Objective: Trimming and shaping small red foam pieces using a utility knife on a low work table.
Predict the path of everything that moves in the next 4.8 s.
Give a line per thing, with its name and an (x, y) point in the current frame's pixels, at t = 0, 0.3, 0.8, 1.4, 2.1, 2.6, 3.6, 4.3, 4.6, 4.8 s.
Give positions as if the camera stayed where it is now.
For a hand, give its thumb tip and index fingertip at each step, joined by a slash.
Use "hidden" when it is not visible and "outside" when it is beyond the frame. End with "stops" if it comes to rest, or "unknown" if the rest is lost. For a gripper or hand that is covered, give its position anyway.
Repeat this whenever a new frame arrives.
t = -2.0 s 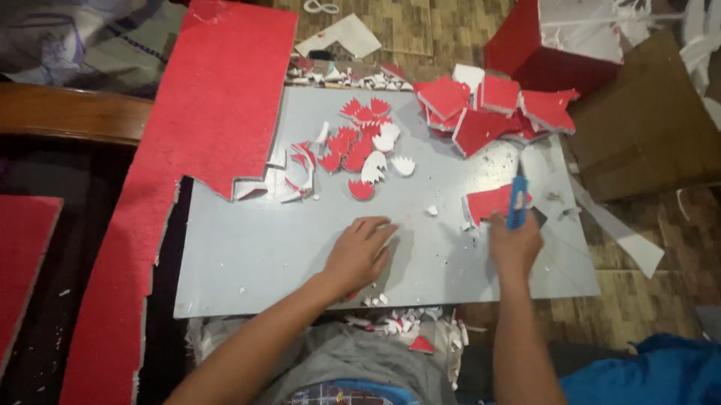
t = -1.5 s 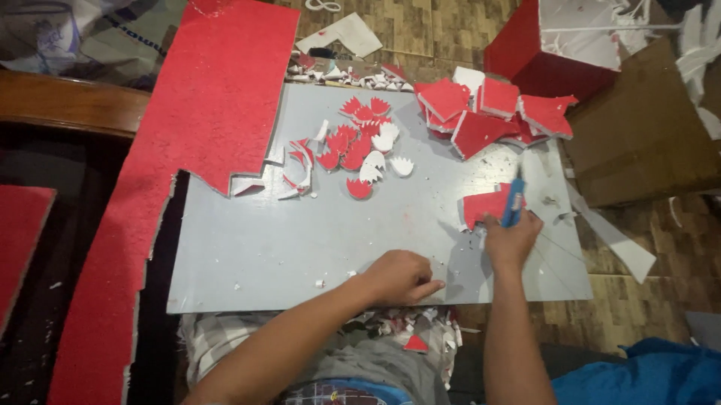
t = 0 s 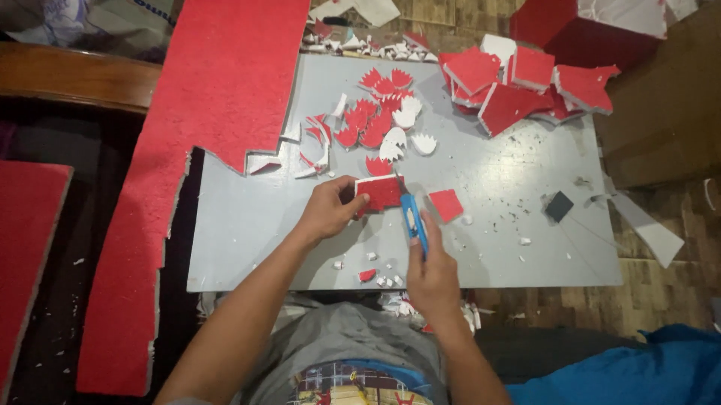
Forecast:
blue utility knife: (413, 219) (395, 222) (394, 227) (393, 218) (389, 215) (393, 229) (426, 258) (394, 229) stops
red foam piece with white backing: (379, 194) (380, 196) (382, 201) (384, 203) (383, 203) (384, 204) (364, 194) stops
right hand: (413, 244)/(423, 210) (402, 250)/(406, 219) (399, 256)/(403, 223) (400, 247)/(400, 215) (396, 247)/(396, 214) (403, 268)/(400, 231) (430, 279)/(430, 265) (397, 251)/(397, 214) (392, 248)/(391, 214) (395, 249)/(393, 219)

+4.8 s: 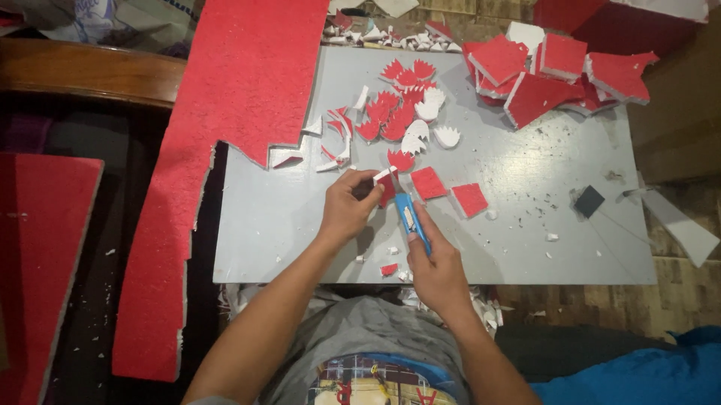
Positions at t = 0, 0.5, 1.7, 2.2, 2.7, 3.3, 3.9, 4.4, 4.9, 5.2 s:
left hand: (382, 188)/(378, 175) (387, 194)/(383, 179) (388, 196)/(388, 186) (387, 196)/(385, 188) (384, 194)/(385, 189) (387, 198)/(386, 193) (386, 197)/(385, 189) (382, 185)/(378, 172) (383, 187)/(379, 178) (382, 188)/(380, 180)
right hand: (415, 238)/(413, 207) (420, 241)/(420, 212) (406, 222)/(405, 198) (407, 224)/(407, 200) (410, 231)/(408, 207) (407, 228)/(406, 203) (402, 232)/(403, 204) (411, 241)/(414, 214) (416, 234)/(418, 202) (415, 234)/(418, 196)

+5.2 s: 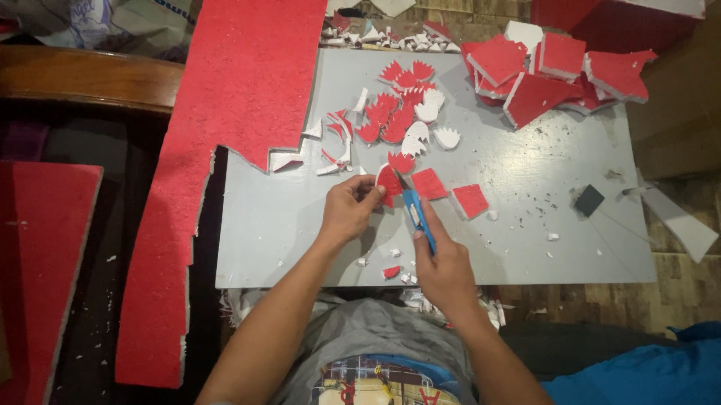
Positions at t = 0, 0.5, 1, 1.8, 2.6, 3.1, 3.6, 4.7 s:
blue utility knife: (417, 215) (408, 215) (404, 216) (397, 203) (406, 214) (399, 204) (404, 212) (396, 201)
right hand: (420, 238)/(421, 200) (411, 236)/(416, 201) (409, 238)/(412, 203) (410, 241)/(405, 203) (410, 232)/(410, 202) (404, 220)/(403, 193) (411, 238)/(411, 201) (408, 235)/(404, 201)

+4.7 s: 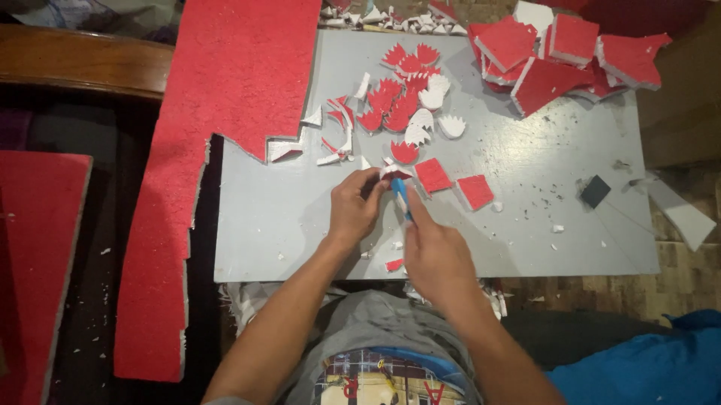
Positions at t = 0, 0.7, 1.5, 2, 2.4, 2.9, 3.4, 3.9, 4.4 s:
blue utility knife: (401, 194) (416, 207) (408, 204) (403, 206) (435, 200) (404, 205) (399, 195) (417, 201) (411, 204)
right hand: (414, 229)/(409, 194) (422, 228)/(419, 196) (414, 221)/(412, 191) (409, 220)/(409, 190) (434, 226)/(439, 186) (412, 230)/(411, 194) (410, 221)/(409, 189) (425, 229)/(422, 195) (419, 224)/(416, 194)

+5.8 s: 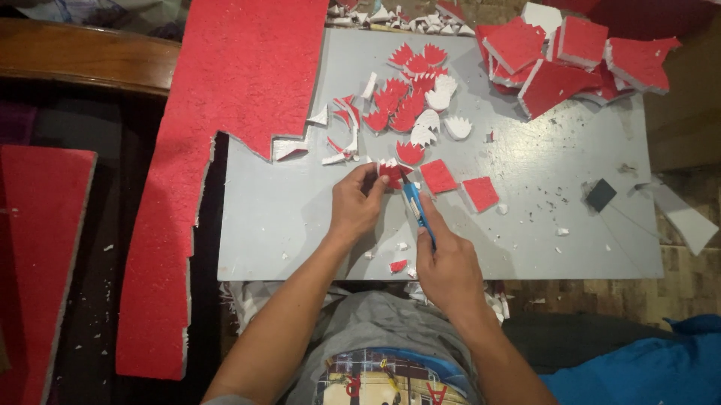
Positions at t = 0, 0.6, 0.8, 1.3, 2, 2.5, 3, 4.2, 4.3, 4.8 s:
blue utility knife: (416, 207) (419, 207) (429, 210) (425, 208) (413, 198) (442, 204) (419, 208) (436, 206) (439, 206) (426, 205)
right hand: (426, 233)/(421, 197) (431, 239)/(426, 205) (438, 240)/(436, 204) (431, 227)/(429, 195) (419, 216)/(415, 188) (445, 228)/(450, 196) (428, 233)/(427, 197) (442, 235)/(443, 198) (445, 229)/(443, 199) (434, 227)/(429, 195)

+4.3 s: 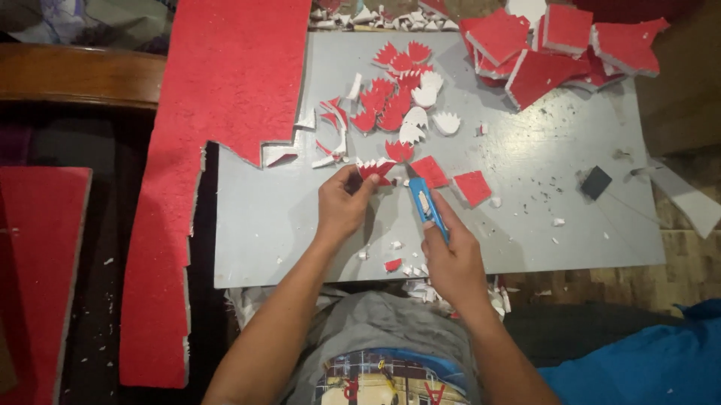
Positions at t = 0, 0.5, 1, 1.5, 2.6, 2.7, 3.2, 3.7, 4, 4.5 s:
blue utility knife: (426, 205) (413, 205) (420, 199) (413, 225) (452, 248) (453, 249) (476, 168) (436, 168) (483, 177) (473, 187)
red foam piece with white backing: (375, 171) (377, 175) (373, 173) (374, 176) (364, 188) (370, 189) (423, 251) stops
small red foam square: (429, 172) (429, 172) (429, 172) (429, 172) (429, 172) (429, 172) (429, 172) (421, 181) (451, 188) (435, 196)
left hand: (376, 181)/(370, 174) (378, 184)/(375, 175) (380, 183)/(373, 174) (370, 184)/(368, 163) (364, 192)/(361, 183) (373, 201)/(367, 187) (426, 258)/(427, 234) (382, 176)/(383, 162) (395, 182)/(393, 171) (405, 203)/(407, 191)
right hand: (432, 228)/(430, 198) (421, 225)/(415, 194) (425, 219)/(424, 189) (430, 266)/(422, 229) (455, 271)/(451, 250) (459, 269)/(449, 260) (449, 191)/(457, 189) (416, 197)/(435, 187) (445, 202)/(471, 201) (440, 216)/(457, 183)

